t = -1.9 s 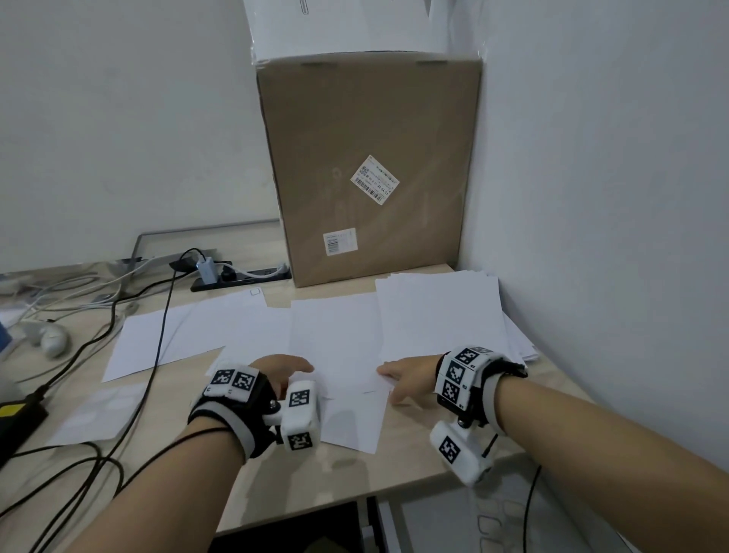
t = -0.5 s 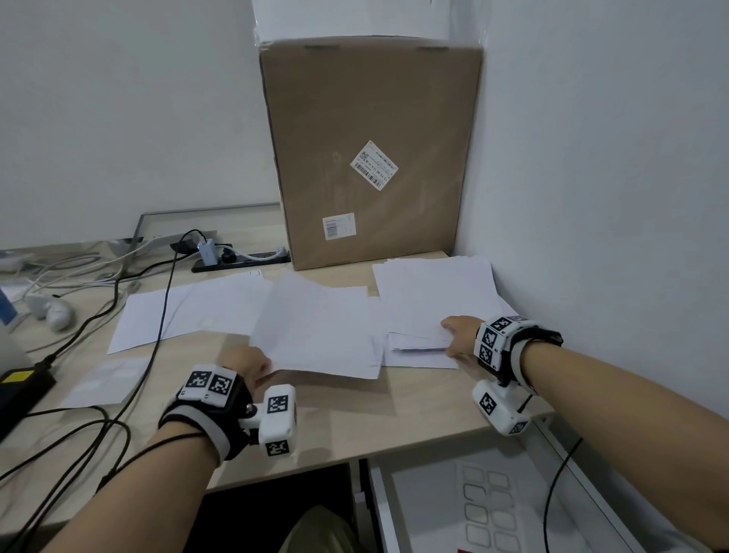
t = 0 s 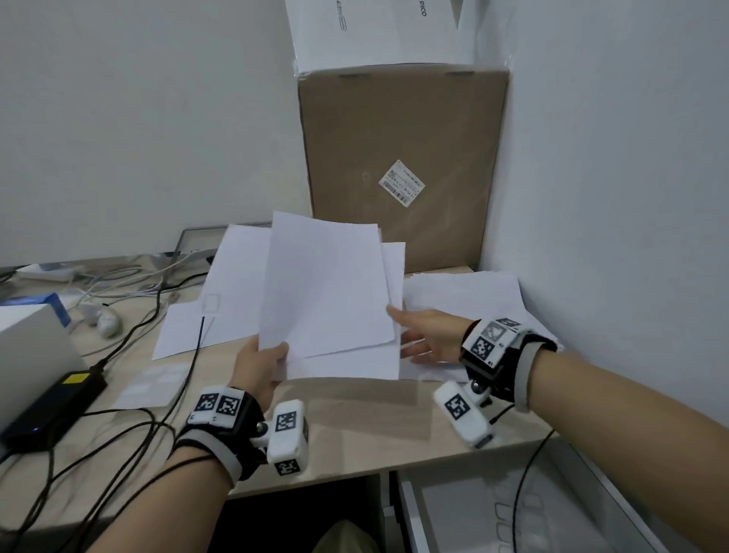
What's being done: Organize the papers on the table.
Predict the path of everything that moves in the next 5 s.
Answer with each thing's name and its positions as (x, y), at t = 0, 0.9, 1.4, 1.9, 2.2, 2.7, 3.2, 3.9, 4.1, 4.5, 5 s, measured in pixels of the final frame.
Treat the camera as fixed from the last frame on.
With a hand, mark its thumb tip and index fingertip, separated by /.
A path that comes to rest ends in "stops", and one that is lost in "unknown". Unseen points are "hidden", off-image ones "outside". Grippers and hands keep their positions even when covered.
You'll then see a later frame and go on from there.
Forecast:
bunch of loose white sheets: (330, 296) (367, 329) (386, 347) (438, 311) (443, 330) (442, 324) (419, 333) (407, 340) (393, 317) (370, 249) (350, 255)
single white sheet: (237, 279) (355, 249) (359, 356) hidden hidden hidden hidden hidden hidden hidden hidden
single white sheet: hidden hidden hidden (350, 345) (355, 335) (346, 292) (380, 249) hidden hidden hidden hidden
left hand: (284, 351)/(286, 340) (321, 289)/(339, 276) (314, 394)/(355, 393) (320, 356)/(311, 348) (347, 344)/(339, 348) (305, 290)/(305, 301) (350, 285)/(360, 286) (355, 347)/(346, 344) (334, 321)/(309, 337) (315, 259)/(320, 257) (320, 235)/(316, 227)

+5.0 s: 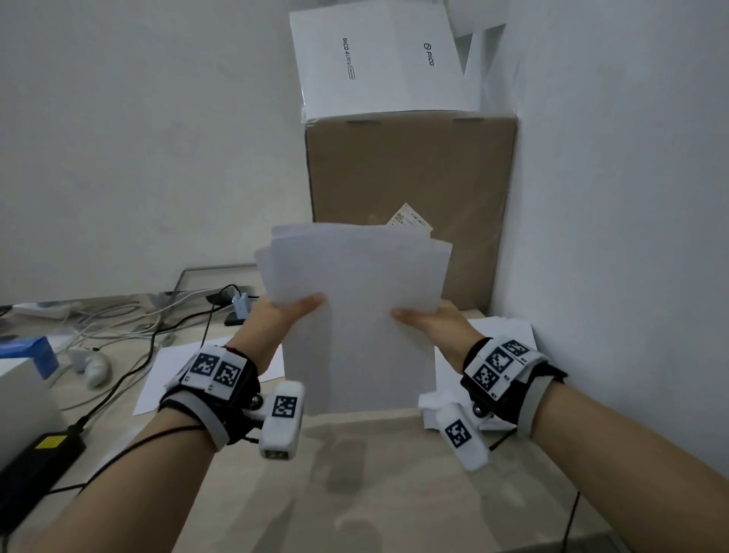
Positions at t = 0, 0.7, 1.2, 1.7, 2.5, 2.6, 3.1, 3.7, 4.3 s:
bunch of loose white sheets: (355, 314) (337, 340) (282, 345) (185, 349) (230, 375) (236, 386) (244, 411) (361, 465) (414, 359)
white sheet with corner sticker: (182, 367) (182, 367) (182, 367) (261, 347) (322, 427) (332, 431) (340, 408) (331, 390) (425, 356)
left hand: (323, 296)/(319, 281) (318, 313)/(313, 298) (257, 373)/(253, 380) (170, 378)/(162, 390) (218, 405)/(215, 414) (217, 416)/(217, 426) (215, 445)/(212, 443) (277, 393)/(299, 416) (381, 370)/(377, 366)
right hand: (392, 310)/(392, 300) (360, 340)/(362, 323) (356, 344)/(355, 349) (298, 372)/(295, 357) (350, 425)/(349, 424) (367, 407)/(369, 391) (390, 381)/(395, 380) (411, 379)/(402, 382) (544, 383)/(549, 383)

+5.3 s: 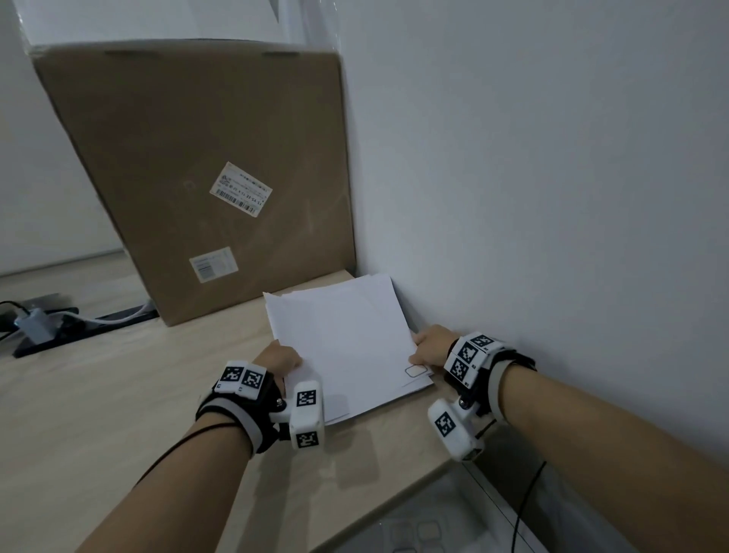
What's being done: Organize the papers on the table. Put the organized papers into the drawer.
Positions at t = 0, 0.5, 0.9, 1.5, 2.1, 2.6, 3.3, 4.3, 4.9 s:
stack of white paper: (345, 344) (339, 389) (363, 401) (377, 394) (374, 407) (352, 371) (248, 305) (253, 314) (255, 311)
left hand: (301, 366)/(298, 351) (287, 449)/(282, 432) (354, 517)/(357, 534) (283, 388)/(269, 418) (278, 400)/(263, 437) (245, 413)/(232, 448) (142, 335)/(129, 318) (136, 349)/(133, 344) (151, 342)/(121, 317)
right hand: (411, 362)/(416, 358) (435, 425)/(437, 429) (495, 432)/(499, 426) (498, 466)/(487, 450) (465, 472)/(453, 450) (438, 405)/(428, 377) (286, 305)/(288, 293) (284, 321)/(290, 292) (283, 326)/(295, 286)

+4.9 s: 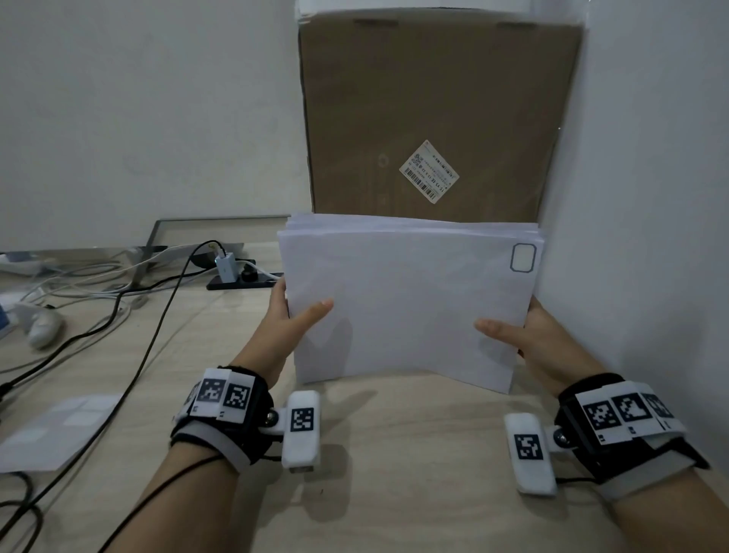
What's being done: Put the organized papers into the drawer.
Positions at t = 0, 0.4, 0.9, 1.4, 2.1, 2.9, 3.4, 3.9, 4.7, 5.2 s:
stack of white paper: (408, 302) (407, 308) (416, 302) (408, 258) (398, 268) (399, 268) (415, 282) (479, 252) (396, 265) (402, 303)
left hand: (335, 299)/(308, 269) (333, 294)/(312, 274) (312, 287)/(294, 277) (381, 297)/(380, 281) (354, 287)/(355, 271) (364, 286)/(359, 282) (370, 300)/(360, 301) (369, 287)/(361, 292) (323, 299)/(322, 277) (332, 296)/(325, 278)
right hand: (481, 321)/(484, 281) (479, 320)/(477, 286) (492, 308)/(489, 297) (473, 309)/(457, 296) (465, 348)/(452, 312) (456, 328)/(454, 296) (462, 338)/(448, 317) (489, 303)/(484, 291) (493, 317)/(489, 298) (475, 324)/(476, 298)

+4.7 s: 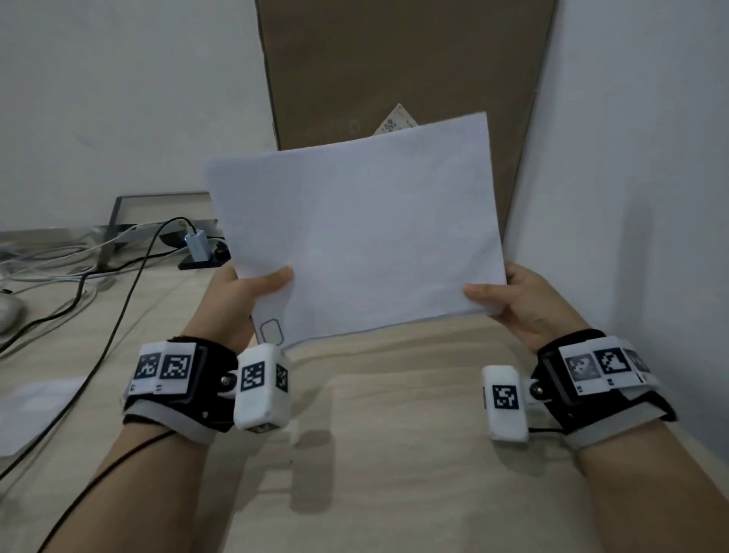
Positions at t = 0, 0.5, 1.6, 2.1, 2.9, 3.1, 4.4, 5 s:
stack of white paper: (364, 234) (372, 274) (383, 273) (381, 227) (364, 225) (364, 234) (361, 232) (357, 235)
left hand: (289, 271)/(289, 249) (298, 268)/(292, 250) (290, 275)/(276, 266) (355, 268)/(364, 262) (326, 259)/(324, 244) (323, 241)/(313, 230) (311, 185)/(308, 190) (308, 190)/(304, 183)
right hand: (462, 283)/(461, 266) (446, 291)/(449, 267) (458, 289)/(458, 273) (438, 283)/(430, 267) (431, 297)/(426, 264) (421, 301)/(430, 260) (412, 178)/(426, 163) (403, 214)/(409, 182)

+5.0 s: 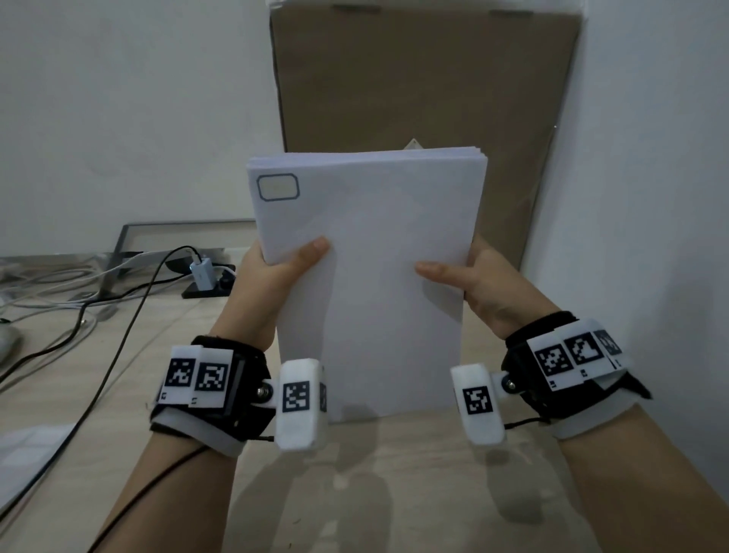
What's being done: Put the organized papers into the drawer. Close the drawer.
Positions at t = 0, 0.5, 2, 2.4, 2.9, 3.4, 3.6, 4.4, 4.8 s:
left hand: (319, 237)/(315, 226) (332, 281)/(331, 265) outside unknown
right hand: (420, 263)/(426, 226) (420, 286)/(415, 255) outside unknown

